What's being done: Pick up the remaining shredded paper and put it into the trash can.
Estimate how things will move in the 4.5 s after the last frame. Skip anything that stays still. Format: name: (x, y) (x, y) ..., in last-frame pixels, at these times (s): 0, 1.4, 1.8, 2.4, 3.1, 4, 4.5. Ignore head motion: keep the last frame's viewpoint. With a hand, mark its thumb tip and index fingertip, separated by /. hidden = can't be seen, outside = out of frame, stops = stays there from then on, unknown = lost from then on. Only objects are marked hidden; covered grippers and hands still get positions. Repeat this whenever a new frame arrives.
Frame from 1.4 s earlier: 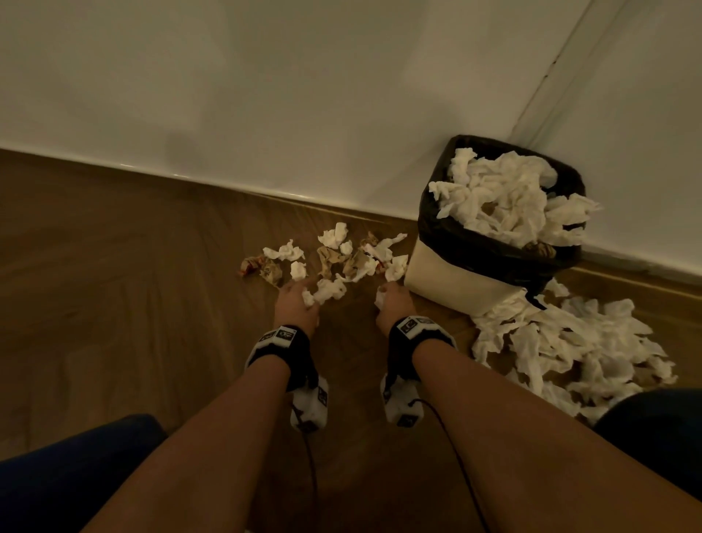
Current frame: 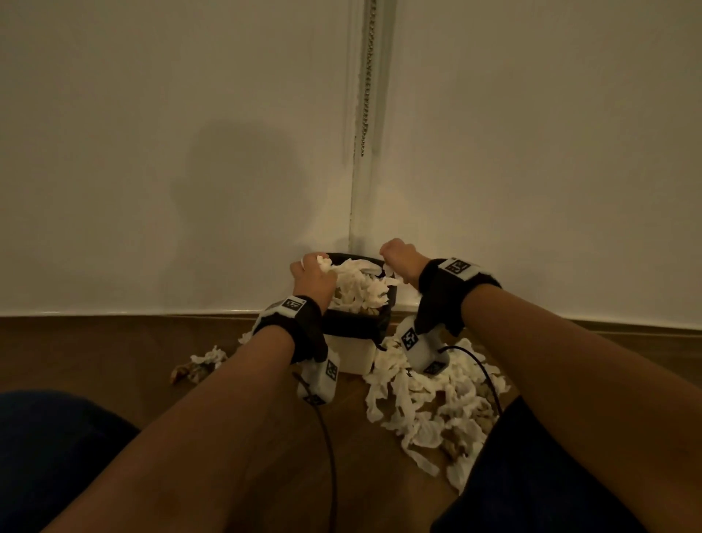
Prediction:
left hand: (328, 272)/(325, 256) (329, 306)/(331, 288) (330, 300)/(326, 301) (324, 315)/(319, 310) (259, 303)/(276, 287) (181, 368)/(176, 366) (209, 381)/(198, 368)
right hand: (389, 259)/(386, 257) (342, 303)/(347, 282) (340, 301)/(346, 293) (334, 323)/(348, 296) (312, 274)/(322, 281) (266, 350)/(269, 350) (254, 349)/(250, 345)

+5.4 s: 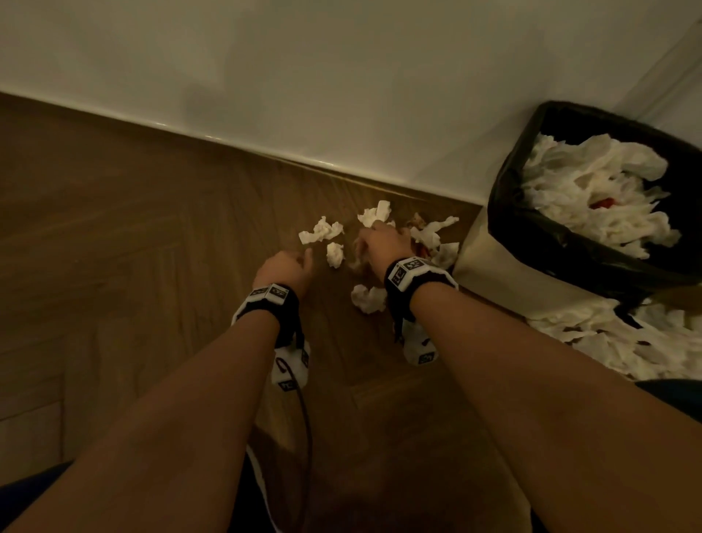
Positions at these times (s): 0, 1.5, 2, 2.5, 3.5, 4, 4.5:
crumpled brown and red paper: hidden hidden hidden outside (578, 205) (564, 214) hidden
crumpled brown paper: (360, 257) hidden hidden outside (630, 214) (605, 224) hidden

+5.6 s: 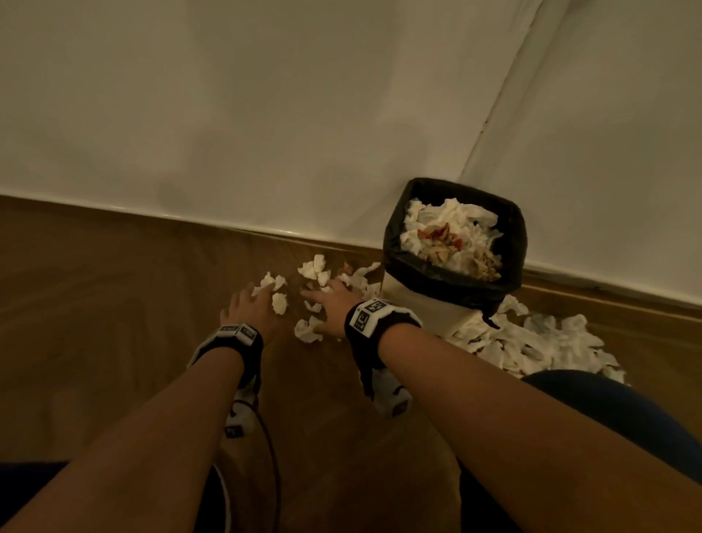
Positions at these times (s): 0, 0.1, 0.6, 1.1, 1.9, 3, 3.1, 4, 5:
bunch of white tissue scraps: (273, 288) (273, 288) (273, 288) (282, 303) (389, 178) hidden hidden hidden hidden
crumpled white tissue ball: (308, 330) (308, 330) (308, 330) (342, 286) (435, 167) hidden hidden hidden hidden
white tissue with red scrap: hidden (366, 294) (366, 294) (366, 294) (366, 294) (366, 294) (366, 294) (366, 294) (351, 302)
left hand: (279, 313)/(270, 283) (279, 312)/(270, 279) (283, 311)/(287, 272) (279, 303)/(278, 302) (390, 180)/(377, 173) (408, 175)/(430, 168) (361, 194)/(392, 178) (319, 311)/(336, 280) (313, 309)/(322, 294)
right hand: (313, 327)/(304, 292) (310, 334)/(301, 301) (305, 349)/(294, 322) (328, 335)/(326, 335) (424, 174)/(429, 155) (519, 174)/(498, 172) (490, 172)/(469, 169) (344, 314)/(348, 301) (344, 317)/(348, 303)

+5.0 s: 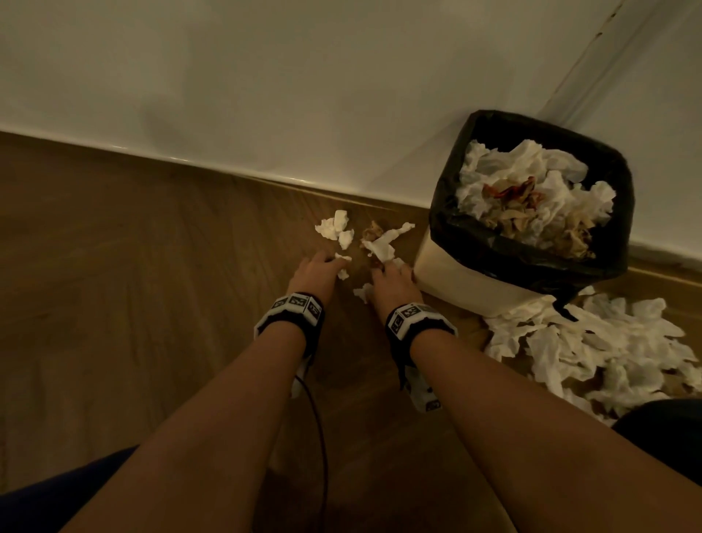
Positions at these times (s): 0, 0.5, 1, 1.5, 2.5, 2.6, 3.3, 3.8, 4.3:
twisted white and tan paper scrap: (342, 265) (336, 266) (318, 245) (365, 156) (542, 156) hidden hidden hidden hidden
white tissue with red scrap: (378, 269) (370, 279) (368, 268) (412, 190) (559, 181) (557, 176) hidden hidden hidden
brown and white paper scrap: (383, 235) (383, 235) (383, 235) (383, 235) (383, 235) (383, 235) (383, 235) (383, 235) (393, 221)
left hand: (333, 275)/(345, 257) (337, 275)/(341, 263) (309, 255)/(324, 237) (360, 172)/(364, 146) (522, 229)/(545, 168) (538, 203)/(560, 153) (334, 168)/(348, 140) (344, 240)/(337, 211) (348, 240)/(345, 226)
right hand: (370, 286)/(375, 269) (386, 290)/(377, 281) (375, 276)/(364, 261) (427, 207)/(411, 177) (566, 186)/(567, 167) (562, 183)/(569, 159) (414, 138)/(405, 123) (361, 247)/(373, 219) (361, 248)/(371, 234)

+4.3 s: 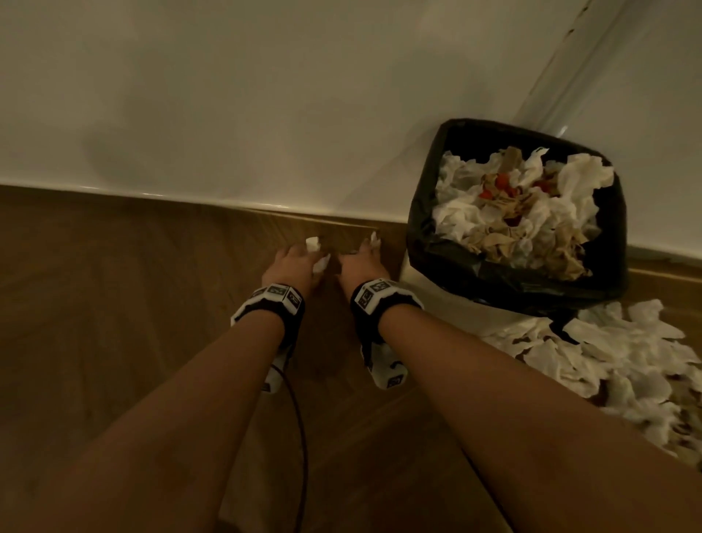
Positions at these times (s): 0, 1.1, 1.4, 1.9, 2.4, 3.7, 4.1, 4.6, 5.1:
folded white tissue clump: (316, 253) (397, 123) (510, 91) outside (531, 118) hidden hidden hidden hidden
brown and white paper scrap: (371, 241) outside hidden outside (625, 115) hidden hidden hidden hidden
left hand: (325, 265)/(321, 248) (381, 142)/(379, 119) outside/(664, 31) outside (527, 124)/(515, 116) outside outside outside outside/(629, 530)
right hand: (340, 272)/(350, 255) (501, 201)/(487, 156) outside outside (570, 130)/(540, 128) outside outside outside outside

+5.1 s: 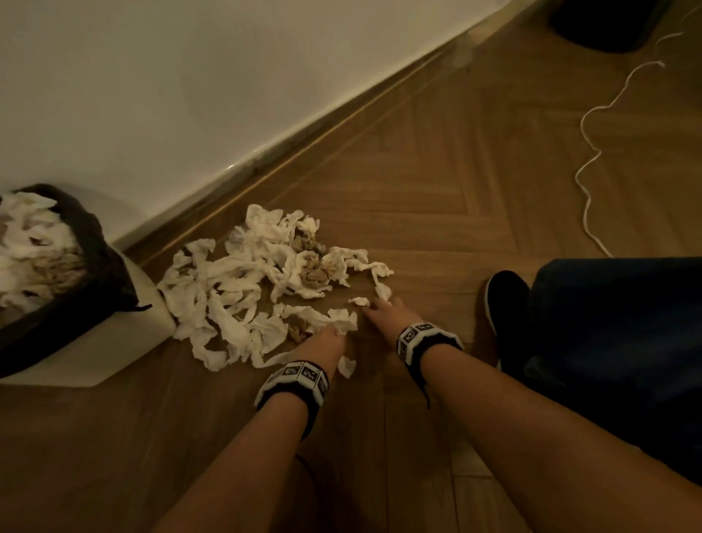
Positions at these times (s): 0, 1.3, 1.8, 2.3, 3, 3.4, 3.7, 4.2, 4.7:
white tissue wad: (338, 321) (280, 276) (16, 258) outside (10, 288) stops
small white paper shred: (383, 291) (352, 281) (103, 244) outside hidden hidden hidden hidden hidden
long white tissue strip: (348, 357) (348, 357) (348, 357) (348, 357) (348, 357) (348, 357) (348, 357) (348, 357) (342, 335)
left hand: (337, 357)/(337, 337) (265, 269)/(275, 258) outside/(6, 235) outside (1, 305)/(8, 290) (132, 286)/(134, 272) (248, 325)/(247, 314) (299, 360)/(289, 329) (300, 348)/(297, 321)
right hand: (377, 326)/(368, 305) (363, 276)/(342, 264) (163, 229)/(152, 225) (49, 270)/(50, 262) (51, 271)/(45, 280) (217, 261)/(209, 265) (312, 301)/(304, 289) (360, 368)/(325, 312) (344, 341)/(336, 326)

